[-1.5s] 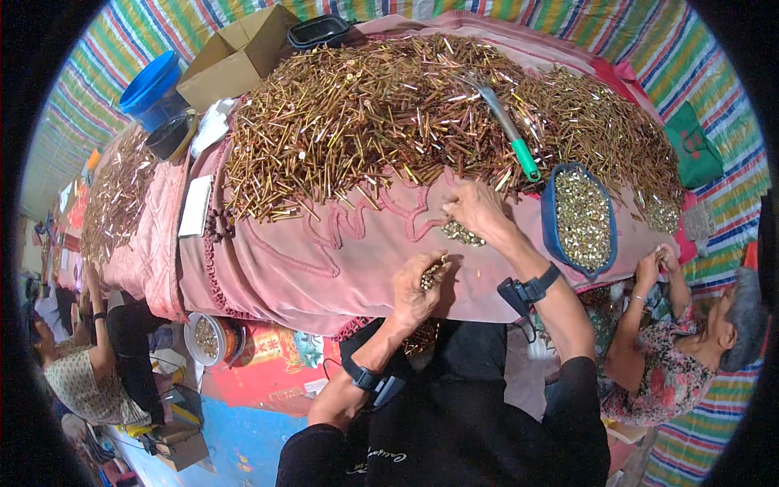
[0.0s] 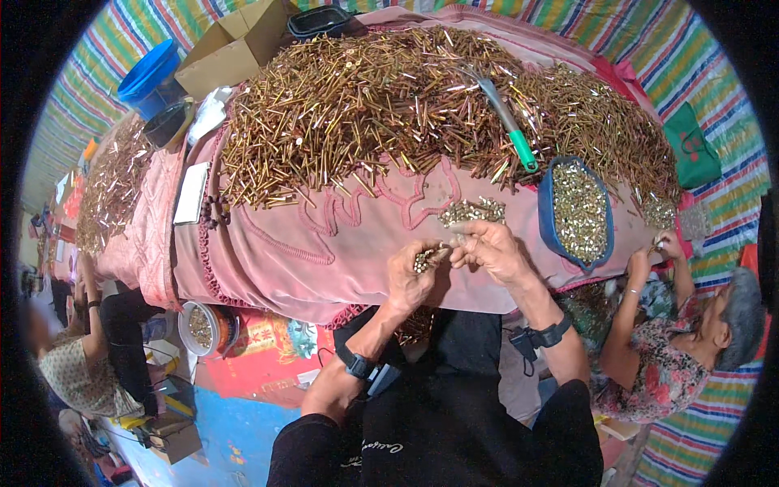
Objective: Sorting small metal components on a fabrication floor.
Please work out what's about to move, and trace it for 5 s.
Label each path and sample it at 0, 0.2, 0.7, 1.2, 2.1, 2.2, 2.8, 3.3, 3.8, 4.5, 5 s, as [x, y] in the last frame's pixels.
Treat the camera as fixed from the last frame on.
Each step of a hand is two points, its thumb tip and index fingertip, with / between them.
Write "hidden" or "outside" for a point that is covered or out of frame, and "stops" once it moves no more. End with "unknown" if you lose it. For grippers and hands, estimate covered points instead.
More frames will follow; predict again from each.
bundle of brass tubes: [425, 259] [425, 259] [424, 264] [424, 258] [421, 261] [420, 259] [420, 261] [413, 257] [403, 258] [408, 261] [411, 261]
left hand: [437, 253]/[436, 245] [434, 254]/[436, 247] [437, 258]/[437, 251] [440, 255]/[441, 246] [439, 261]/[438, 253] [437, 261]/[437, 254] [438, 261]/[438, 255] [433, 247]/[428, 237] [419, 244]/[416, 244] [428, 251]/[420, 248] [428, 252]/[423, 248]
right hand: [462, 238]/[449, 232] [456, 242]/[446, 235] [451, 251]/[441, 243] [443, 252]/[446, 244] [441, 260]/[449, 248] [438, 257]/[445, 249] [442, 253]/[446, 245] [471, 227]/[470, 224] [473, 199]/[477, 196] [463, 253]/[460, 237] [429, 239]/[433, 209]

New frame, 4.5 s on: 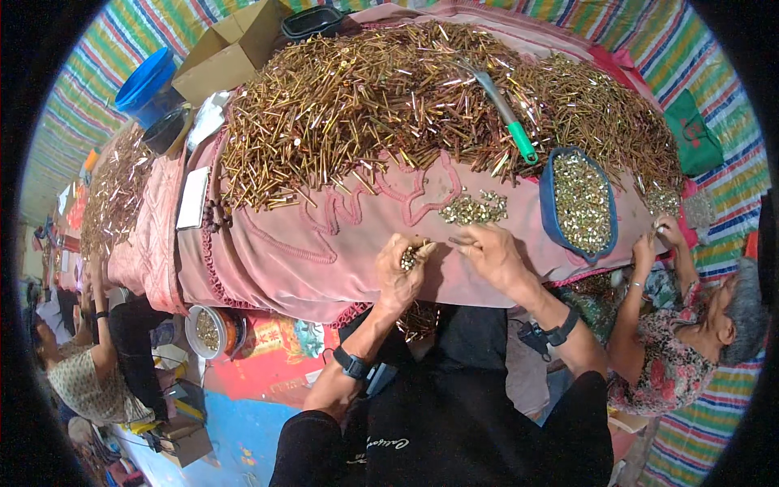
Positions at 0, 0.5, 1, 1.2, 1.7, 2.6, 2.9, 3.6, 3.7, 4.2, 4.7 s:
right hand: [465, 248]/[462, 231] [430, 234]/[433, 204] [436, 233]/[435, 213] [436, 231]/[435, 210] [435, 230]/[436, 224] [440, 235]/[434, 230] [437, 244]/[428, 236] [429, 251]/[435, 239] [431, 249]/[433, 238] [429, 247]/[439, 241] [441, 243]/[447, 242]

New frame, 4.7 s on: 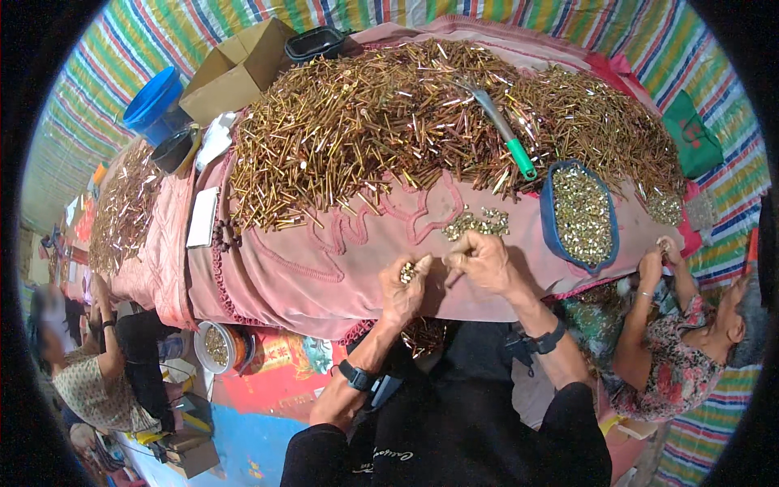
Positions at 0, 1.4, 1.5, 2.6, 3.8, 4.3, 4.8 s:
right hand: [445, 260]/[450, 260] [429, 255]/[423, 231] [429, 256]/[422, 234] [465, 207]/[470, 205] [430, 270]/[429, 257] [425, 272]/[435, 261] [421, 274]/[430, 264]

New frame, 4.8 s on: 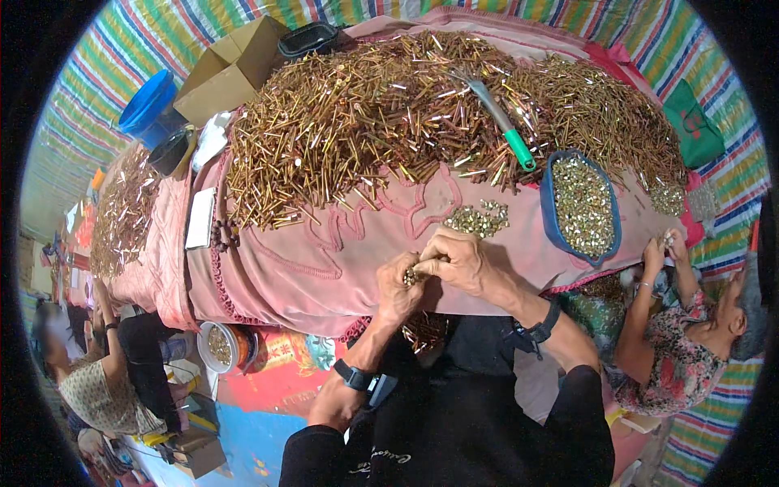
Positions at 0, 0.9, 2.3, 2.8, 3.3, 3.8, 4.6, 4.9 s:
left hand: [428, 268]/[423, 263] [419, 252]/[413, 238] [420, 260]/[413, 247] [430, 260]/[417, 248] [433, 261]/[427, 257] [435, 263]/[430, 259] [431, 270]/[427, 264] [429, 266]/[425, 263]
right hand: [420, 269]/[429, 259] [465, 187]/[466, 186] [418, 263]/[415, 253] [456, 199]/[463, 199] [451, 211]/[443, 210] [437, 255]/[429, 250] [429, 272]/[435, 261] [424, 267]/[434, 256]

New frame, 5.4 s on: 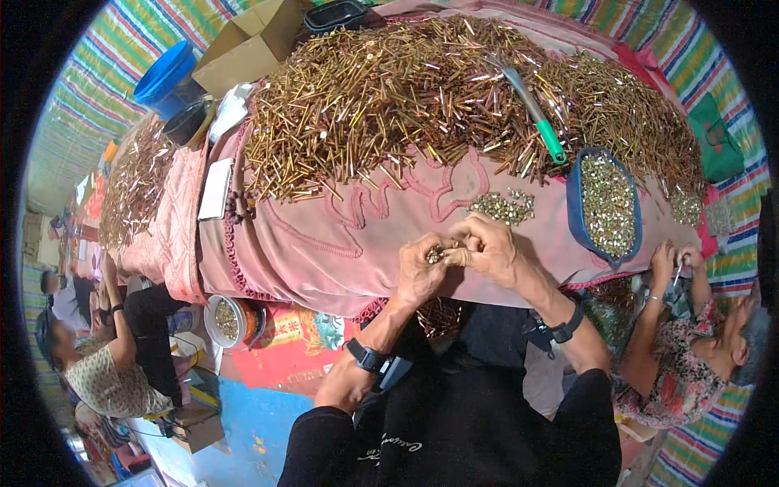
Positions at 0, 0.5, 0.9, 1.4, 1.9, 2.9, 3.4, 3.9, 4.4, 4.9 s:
bundle of brass tubes: [435, 254] [434, 255] [425, 230] [439, 253] [424, 255] [429, 255] [427, 250] [432, 252] [429, 257] [427, 240]
left hand: [456, 250]/[451, 246] [449, 251]/[445, 245] [445, 215]/[440, 227] [454, 247]/[451, 240] [441, 241]/[440, 237] [445, 245]/[442, 242] [442, 241]/[437, 237] [448, 241]/[441, 238] [442, 245]/[438, 244] [442, 231]/[437, 229]
right hand: [448, 255]/[461, 248] [451, 243]/[453, 234] [485, 238]/[489, 218] [460, 149]/[477, 105] [471, 148]/[464, 119] [446, 164]/[435, 142] [425, 195]/[407, 141] [481, 174]/[479, 166] [568, 358]/[580, 344] [605, 281]/[612, 279]

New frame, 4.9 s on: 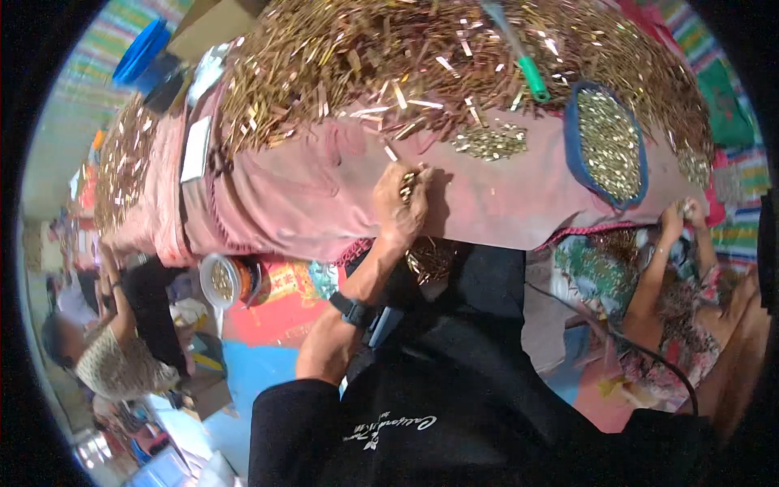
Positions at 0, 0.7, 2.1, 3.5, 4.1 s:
bundle of brass tubes: [409, 185] [392, 201] hidden [430, 209] [444, 205]
single copper-colored tube: [391, 153] [391, 153] [391, 153] [391, 153] [406, 150]
left hand: [426, 176]/[420, 174] [404, 184]/[401, 181] [426, 156]/[422, 155] [436, 201]/[434, 182] [452, 205]/[449, 200]
right hand: [608, 238]/[616, 237] [628, 194]/[634, 196] [617, 194]/[622, 197] unknown

